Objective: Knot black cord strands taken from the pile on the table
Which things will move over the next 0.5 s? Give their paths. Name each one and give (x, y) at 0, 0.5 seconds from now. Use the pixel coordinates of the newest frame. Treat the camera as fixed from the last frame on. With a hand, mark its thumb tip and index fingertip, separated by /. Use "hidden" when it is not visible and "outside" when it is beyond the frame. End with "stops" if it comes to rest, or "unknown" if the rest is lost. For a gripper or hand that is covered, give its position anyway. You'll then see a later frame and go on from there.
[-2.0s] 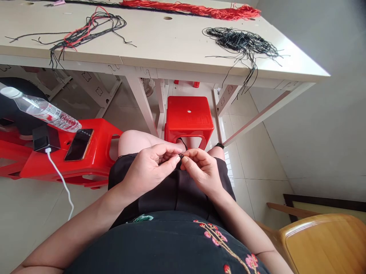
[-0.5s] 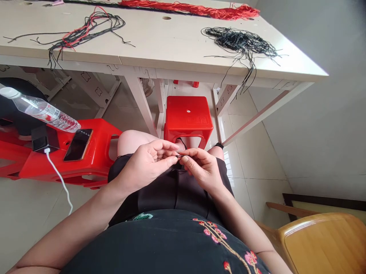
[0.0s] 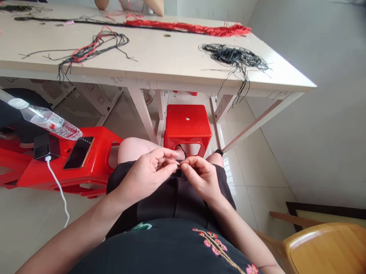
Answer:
black cord strand: (178, 164) (166, 175)
left hand: (177, 167)/(179, 158) (164, 175)/(167, 164)
right hand: (183, 167)/(182, 169) (168, 176)/(164, 181)

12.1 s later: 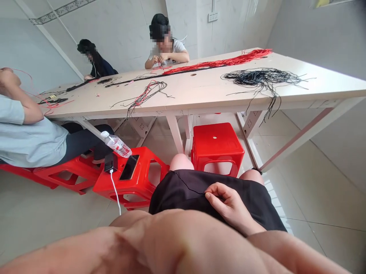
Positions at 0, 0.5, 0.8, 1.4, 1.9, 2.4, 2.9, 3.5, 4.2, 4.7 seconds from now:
black cord strand: (194, 190) (208, 180) (216, 173) (221, 179) (217, 182) (217, 181) (218, 183) (219, 184) (216, 183) (205, 188)
right hand: (208, 193)/(207, 198) (208, 191)/(209, 196) (221, 173)/(222, 178) (222, 178)/(223, 184) (220, 180)/(223, 187) (221, 184)/(219, 181) (220, 185)/(222, 191) (220, 186)/(221, 188) (217, 184)/(217, 188) (208, 189)/(206, 191)

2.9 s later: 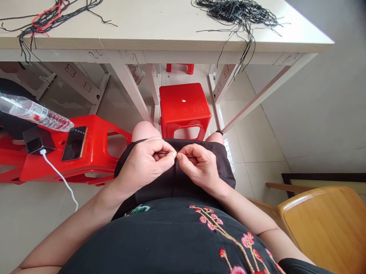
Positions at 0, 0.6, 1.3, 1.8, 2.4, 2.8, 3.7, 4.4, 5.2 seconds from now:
black cord strand: (176, 154) (177, 155) (175, 153) (163, 161) (157, 166) (156, 173) (159, 166) (167, 158) (172, 158)
left hand: (174, 154)/(174, 158) (172, 156)/(174, 161) (172, 151)/(173, 153) (159, 162)/(161, 164) (152, 169)/(152, 167) (146, 182)/(151, 176) (158, 166)/(158, 165) (165, 157)/(163, 154) (171, 160)/(166, 156)
right hand: (178, 156)/(180, 161) (179, 157)/(180, 158) (176, 154)/(177, 158) (166, 161)/(164, 164) (158, 170)/(160, 173) (158, 174)/(159, 177) (162, 167)/(158, 169) (170, 161)/(169, 161) (176, 162)/(175, 162)

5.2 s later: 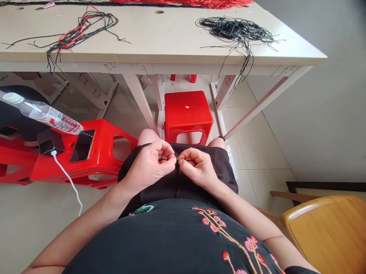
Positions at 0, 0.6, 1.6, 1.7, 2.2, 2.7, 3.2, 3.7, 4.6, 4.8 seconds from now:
black cord strand: (177, 159) (180, 157) (167, 165) (167, 165) (167, 162) (164, 167) (168, 158) (171, 147) (175, 150) (175, 152)
left hand: (176, 161)/(172, 157) (176, 160)/(180, 158) (159, 168)/(165, 168) (159, 169)/(164, 168) (163, 162)/(169, 165) (155, 167)/(157, 171) (142, 160)/(144, 165) (166, 148)/(168, 150) (173, 148)/(176, 138) (172, 150)/(177, 139)
right hand: (180, 163)/(179, 163) (179, 158)/(183, 161) (167, 167)/(170, 171) (168, 166)/(170, 171) (169, 163)/(170, 169) (168, 166)/(168, 173) (186, 155)/(187, 161) (194, 158)/(191, 134) (178, 152)/(178, 152) (178, 153)/(178, 156)

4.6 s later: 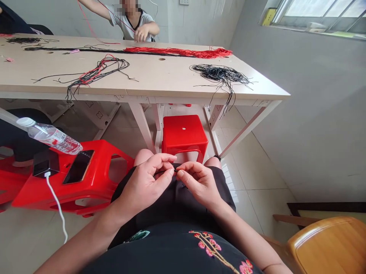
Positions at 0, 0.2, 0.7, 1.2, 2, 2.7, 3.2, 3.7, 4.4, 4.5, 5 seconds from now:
black cord strand: (176, 171) (175, 173) (175, 177) (175, 177) (171, 178) (168, 174) (171, 169) (178, 167) (167, 179) (170, 182) (171, 184)
left hand: (173, 170)/(176, 160) (173, 171)/(177, 161) (174, 171)/(177, 161) (170, 176)/(175, 177) (168, 179)/(175, 176) (149, 178)/(157, 173) (155, 175)/(157, 171) (153, 176)/(151, 180) (166, 178)/(165, 183) (169, 181)/(169, 186) (170, 185)/(169, 191)
right hand: (178, 173)/(178, 173) (177, 174)/(178, 177) (177, 176)/(178, 179) (176, 179)/(173, 182) (173, 180)/(172, 183) (181, 174)/(181, 181) (188, 170)/(189, 177) (204, 162)/(204, 168) (198, 168)/(194, 157) (177, 182)/(172, 168) (177, 182)/(172, 186)

